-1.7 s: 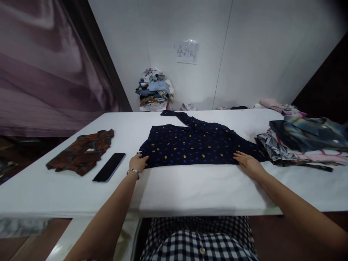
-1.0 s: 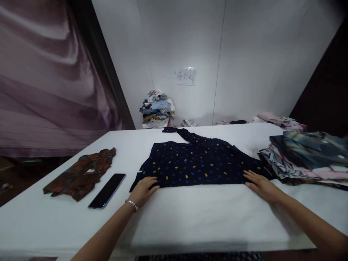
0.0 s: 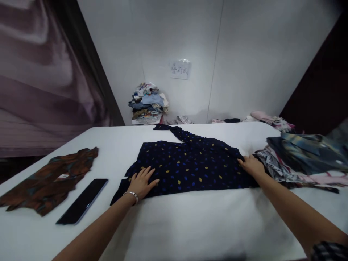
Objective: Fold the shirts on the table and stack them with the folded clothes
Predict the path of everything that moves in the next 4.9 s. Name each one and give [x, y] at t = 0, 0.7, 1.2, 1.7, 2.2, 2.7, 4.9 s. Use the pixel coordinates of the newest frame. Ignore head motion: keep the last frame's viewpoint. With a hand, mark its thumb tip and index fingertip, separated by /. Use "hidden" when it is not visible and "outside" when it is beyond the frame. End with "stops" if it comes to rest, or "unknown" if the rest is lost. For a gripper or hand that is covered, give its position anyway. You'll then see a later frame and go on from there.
navy polka-dot shirt: [191, 165] [191, 167] [190, 170] [196, 167] [198, 168] [192, 166] [197, 170]
left hand: [157, 180]/[155, 169] [159, 181]/[155, 170] [159, 181]/[156, 170] [174, 149]/[169, 148] [168, 126]/[170, 127] [213, 179]/[212, 172] [147, 164]/[149, 164]
right hand: [238, 158]/[243, 159] [200, 139]/[203, 138] [195, 150]/[192, 151] [205, 171]/[199, 172] [215, 153]/[211, 153] [205, 159]/[204, 150] unknown

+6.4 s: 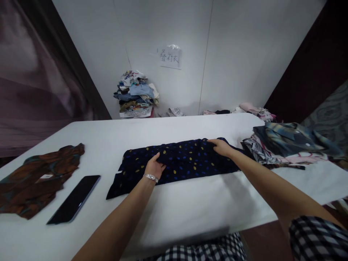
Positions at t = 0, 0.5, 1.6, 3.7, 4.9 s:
left hand: [160, 153]/[164, 153] [147, 163]/[135, 156] [104, 177]/[102, 171] [129, 150]/[125, 150] [171, 162]/[171, 154]
right hand: [215, 148]/[206, 142] [210, 148]/[211, 142] [215, 141]/[215, 142] [218, 140]/[218, 135] [215, 136]/[215, 135]

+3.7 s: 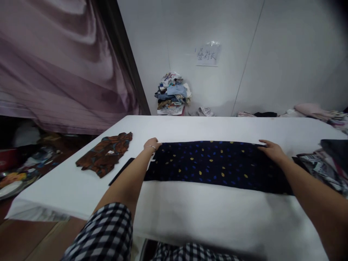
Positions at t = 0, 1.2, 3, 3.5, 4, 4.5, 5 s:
left hand: [162, 142]/[159, 141] [198, 161]/[199, 153] [207, 158]/[202, 150] [208, 158]/[202, 150] [208, 158]/[202, 150] [208, 158]/[202, 150] [191, 156]/[187, 151]
right hand: [256, 147]/[257, 141] [252, 141]/[253, 140] [262, 148]/[263, 149] [268, 144]/[273, 139] [255, 143]/[254, 141] [252, 146]/[251, 139] [238, 155]/[240, 150]

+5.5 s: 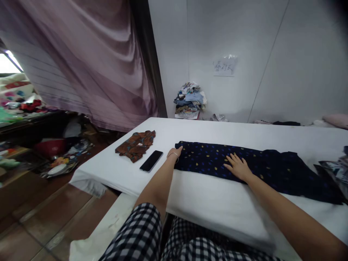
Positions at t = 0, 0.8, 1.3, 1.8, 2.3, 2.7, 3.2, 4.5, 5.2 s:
navy polka-dot shirt: [245, 165] [248, 164] [254, 167] [253, 167] [254, 168] [254, 167] [247, 165] [240, 165] [230, 165]
left hand: [182, 147]/[176, 152] [190, 145]/[187, 141] [204, 143]/[200, 143] [202, 151]/[198, 151] [201, 153]/[199, 153] [201, 153]/[199, 153] [201, 152]/[199, 152] [208, 154]/[204, 153] [204, 158]/[203, 157]
right hand: [225, 164]/[227, 157] [200, 154]/[200, 149] [224, 151]/[223, 150] [209, 152]/[211, 145] [206, 146]/[208, 142] [212, 144]/[213, 140] [206, 157]/[210, 149] [233, 159]/[229, 159] [233, 161]/[232, 153]

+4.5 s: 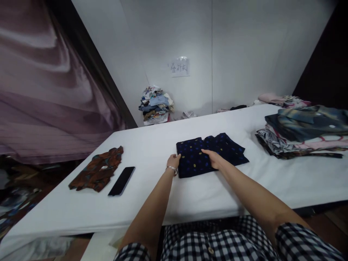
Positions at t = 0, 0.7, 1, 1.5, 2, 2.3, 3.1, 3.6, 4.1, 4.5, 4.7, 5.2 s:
navy polka-dot shirt: [209, 154] [202, 156] [203, 157] [203, 157] [203, 158] [201, 157] [202, 157] [202, 157] [202, 157] [202, 157] [201, 157] [199, 159]
left hand: [180, 154]/[177, 154] [178, 159]/[177, 157] [178, 160]/[177, 159] [179, 157]/[177, 159] [178, 158]/[176, 158] [178, 158]/[176, 158] [178, 158]/[176, 158] [178, 157]/[177, 158] [179, 157]/[178, 158] [178, 158]/[177, 157] [177, 159]/[176, 158] [175, 160]/[174, 160]
right hand: [200, 151]/[198, 152] [201, 152]/[200, 146] [207, 149]/[206, 142] [229, 145]/[232, 140] [231, 149]/[232, 142] [209, 145]/[209, 137] [200, 155]/[198, 147] [195, 158]/[196, 149] [197, 162]/[196, 152] [208, 158]/[208, 149] [231, 153]/[233, 145] [228, 154]/[228, 146]

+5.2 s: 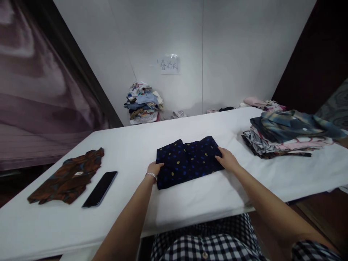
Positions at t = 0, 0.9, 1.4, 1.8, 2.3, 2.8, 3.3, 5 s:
navy polka-dot shirt: [189, 161] [191, 160] [193, 160] [193, 160] [190, 162] [191, 161] [186, 160] [184, 168]
left hand: [164, 163]/[163, 163] [163, 158]/[162, 164] [166, 159]/[164, 165] [166, 159]/[163, 164] [177, 147]/[172, 140] [188, 149]/[188, 146] [185, 142]/[184, 140] [164, 188]/[163, 185]
right hand: [217, 156]/[216, 148] [182, 159]/[183, 148] [188, 160]/[190, 150] [191, 160]/[190, 153] [206, 172]/[207, 174] [201, 170]/[202, 172] [191, 165]/[197, 170] [204, 186]/[199, 182]

